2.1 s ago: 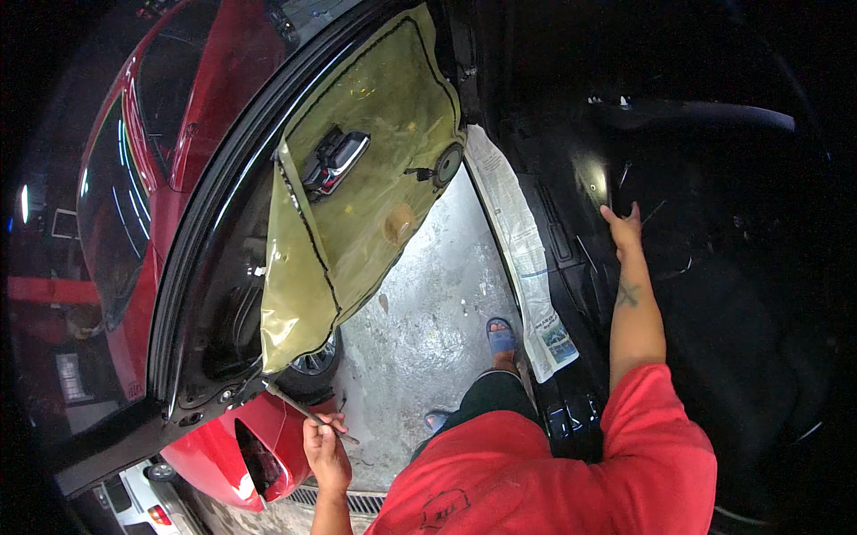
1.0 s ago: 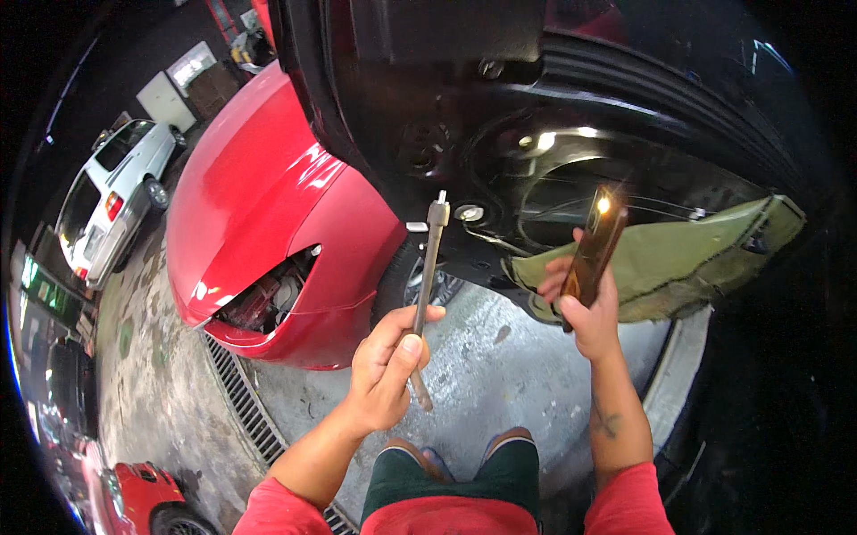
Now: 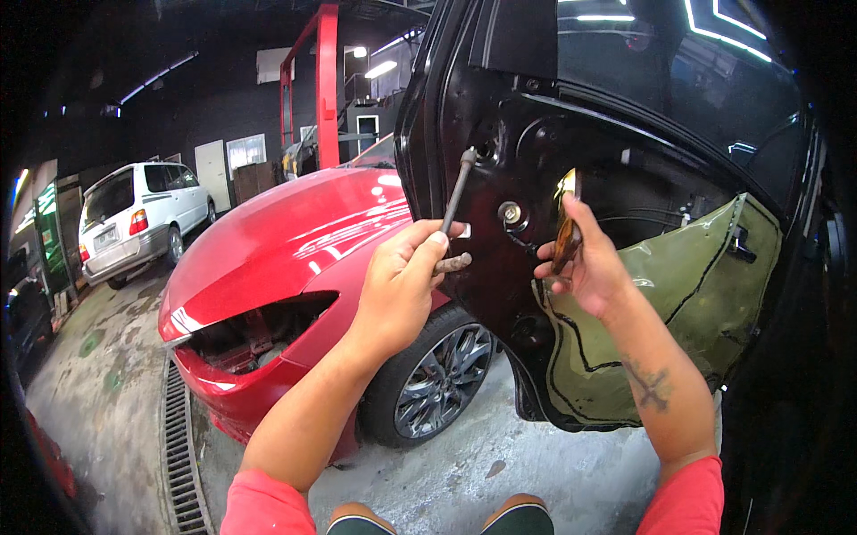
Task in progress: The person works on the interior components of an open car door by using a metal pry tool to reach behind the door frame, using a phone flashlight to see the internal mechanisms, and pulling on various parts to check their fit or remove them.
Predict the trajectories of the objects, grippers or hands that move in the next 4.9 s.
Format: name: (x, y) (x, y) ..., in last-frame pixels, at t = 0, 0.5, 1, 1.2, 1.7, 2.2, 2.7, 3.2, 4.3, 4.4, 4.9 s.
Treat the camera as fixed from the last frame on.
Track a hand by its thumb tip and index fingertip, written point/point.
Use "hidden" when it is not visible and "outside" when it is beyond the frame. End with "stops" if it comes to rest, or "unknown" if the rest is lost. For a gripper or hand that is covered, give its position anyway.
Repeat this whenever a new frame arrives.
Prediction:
metal T-handle socket wrench: (451, 211) (457, 326) (430, 432) (422, 405) (404, 364) (409, 286) (412, 218) (446, 179) (488, 156) (492, 157) (500, 145)
left hand: (442, 234)/(462, 231) (376, 250)/(403, 247) (373, 403)/(408, 412) (361, 403)/(400, 407) (376, 395)/(393, 380) (388, 324)/(386, 310) (391, 254)/(389, 238) (425, 215)/(422, 190) (470, 178)/(475, 146) (474, 177)/(480, 148) (481, 160)/(487, 140)

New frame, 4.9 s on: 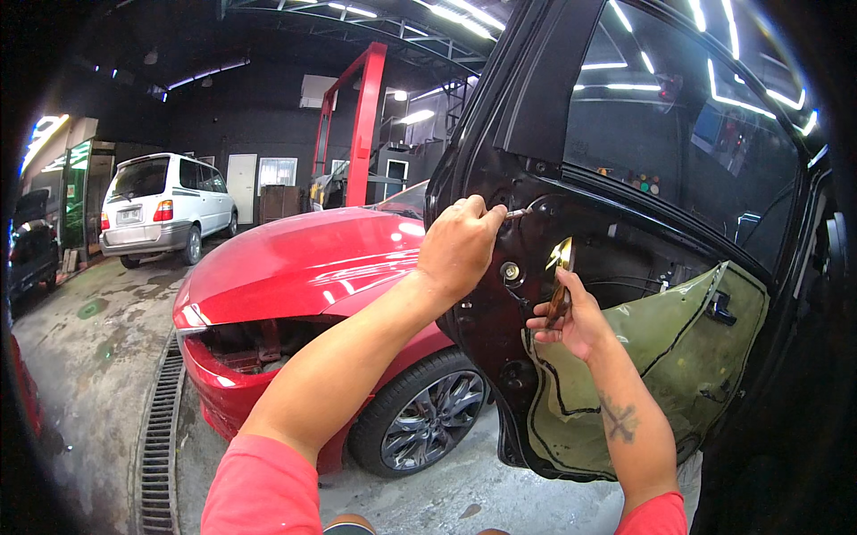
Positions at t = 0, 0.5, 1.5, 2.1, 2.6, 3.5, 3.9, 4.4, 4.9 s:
metal T-handle socket wrench: (510, 214) (520, 221) (505, 213) (497, 226) (497, 237) (489, 257) (484, 252) (484, 261) (487, 247)
smartphone with flashlight on: (560, 284) (560, 284) (560, 280) (561, 283) (562, 303) (567, 303) (559, 302) (565, 302) (567, 298)
left hand: (494, 225)/(501, 209) (498, 232)/(508, 215) (485, 254)/(506, 230) (486, 247)/(508, 230) (490, 263)/(495, 237) (492, 260)/(471, 263) (495, 271)/(492, 262) (494, 270)/(473, 277) (484, 267)/(486, 254)
right hand: (564, 268)/(547, 288) (563, 268)/(549, 286) (562, 268)/(550, 288) (563, 271)/(552, 289) (571, 282)/(555, 303) (575, 278)/(555, 306) (565, 277)/(545, 304) (571, 277)/(551, 303) (572, 274)/(555, 305)

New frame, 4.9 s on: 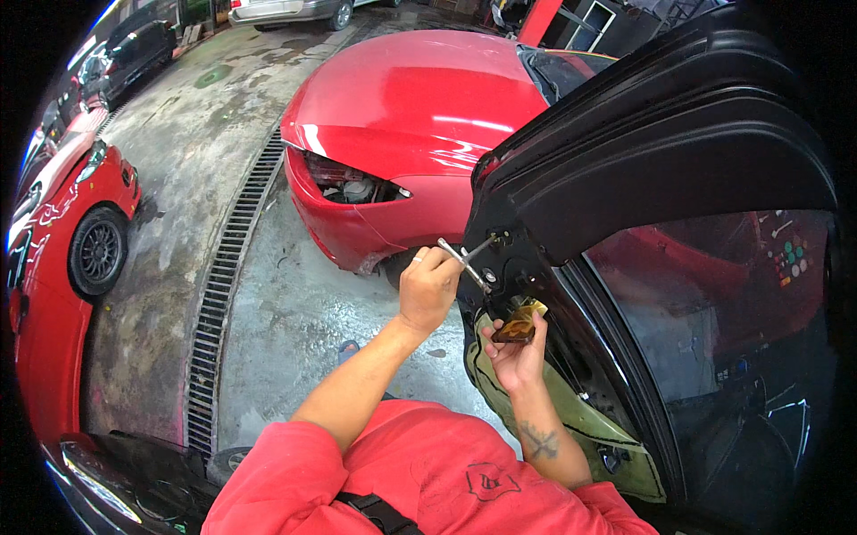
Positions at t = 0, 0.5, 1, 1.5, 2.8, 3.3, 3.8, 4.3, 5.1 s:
left hand: (454, 271)/(459, 265) (462, 261)/(461, 263) (463, 272)/(466, 253) (470, 263)/(467, 260) (463, 271)/(478, 266) (464, 270)/(453, 244) (468, 274)/(483, 255) (464, 270)/(476, 262) (464, 260)/(475, 261)

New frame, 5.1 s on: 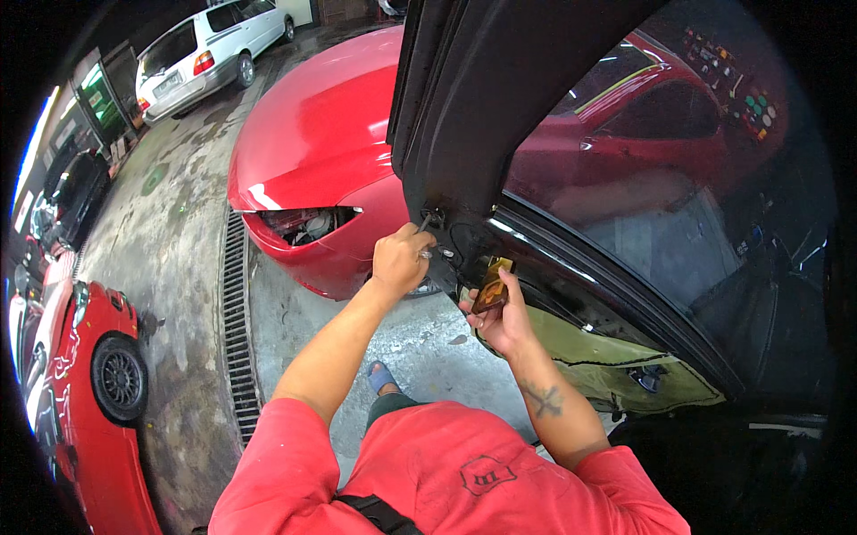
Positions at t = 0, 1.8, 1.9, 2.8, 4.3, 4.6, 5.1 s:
metal T-handle socket wrench: (424, 227) (442, 246) (438, 239) (422, 235) (424, 238) (419, 243) (426, 240)
left hand: (420, 249)/(430, 245) (433, 264)/(435, 243) (435, 275)/(435, 249) (417, 256)/(426, 250) (403, 239)/(433, 253) (423, 246)/(421, 267) (417, 214)/(431, 228)

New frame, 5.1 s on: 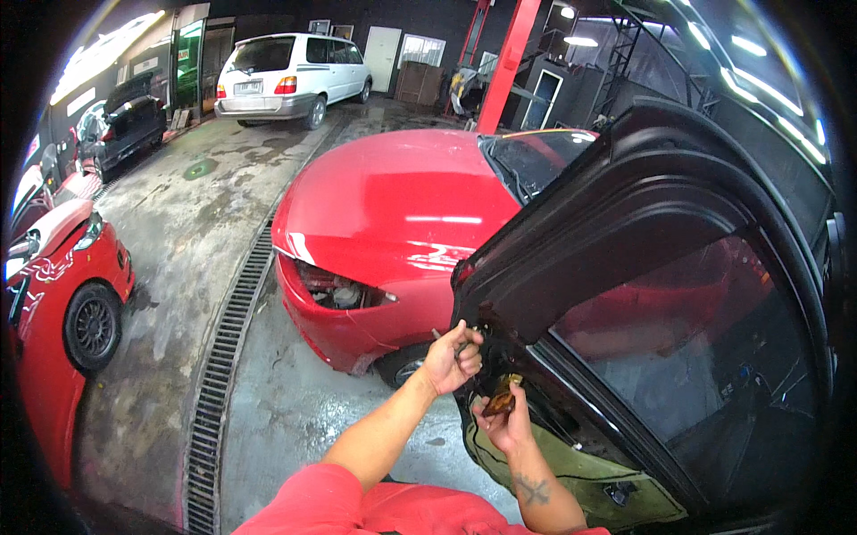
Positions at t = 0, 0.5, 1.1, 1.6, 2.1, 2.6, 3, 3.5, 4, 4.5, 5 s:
metal T-handle socket wrench: (462, 346) (453, 327) (451, 313) (453, 318) (459, 328) (474, 348) (464, 348) (450, 354) (481, 453) outside outside
smartphone with flashlight on: (502, 396) (502, 392) (498, 401) (498, 401) (497, 399) (503, 408) (499, 408) (491, 410) (472, 460) outside outside
left hand: (460, 323)/(470, 338) (475, 337)/(460, 358) (476, 343)/(456, 365) (476, 343)/(457, 361) (472, 341)/(453, 353) (450, 324)/(454, 360) (423, 336)/(429, 360) (413, 353)/(431, 364) (436, 427)/(440, 432) outside outside
right hand: (516, 383)/(493, 391) (515, 386)/(492, 394) (515, 389)/(493, 394) (515, 388)/(492, 392) (517, 390)/(490, 390) (521, 410)/(492, 402) (517, 415)/(488, 403) (507, 417)/(482, 404) (467, 461)/(463, 454) outside outside

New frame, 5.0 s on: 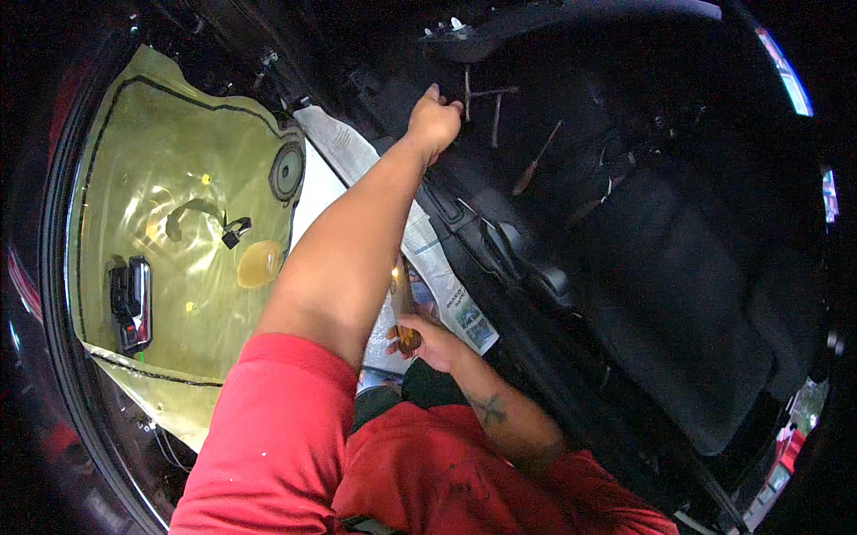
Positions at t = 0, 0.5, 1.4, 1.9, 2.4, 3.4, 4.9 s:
smartphone with flashlight on: (403, 310) (346, 349) (316, 466) (295, 493) (273, 522) outside outside
left hand: (453, 101)/(451, 97) (340, 361)/(347, 347) (328, 477)/(315, 451) (294, 508)/(288, 469) (258, 516)/(248, 520) outside outside
right hand: (401, 319)/(395, 317) (346, 382)/(344, 336) (522, 156)/(530, 147) (520, 145)/(530, 139) (328, 296)/(324, 286) (189, 506)/(187, 499) (188, 504)/(168, 448)

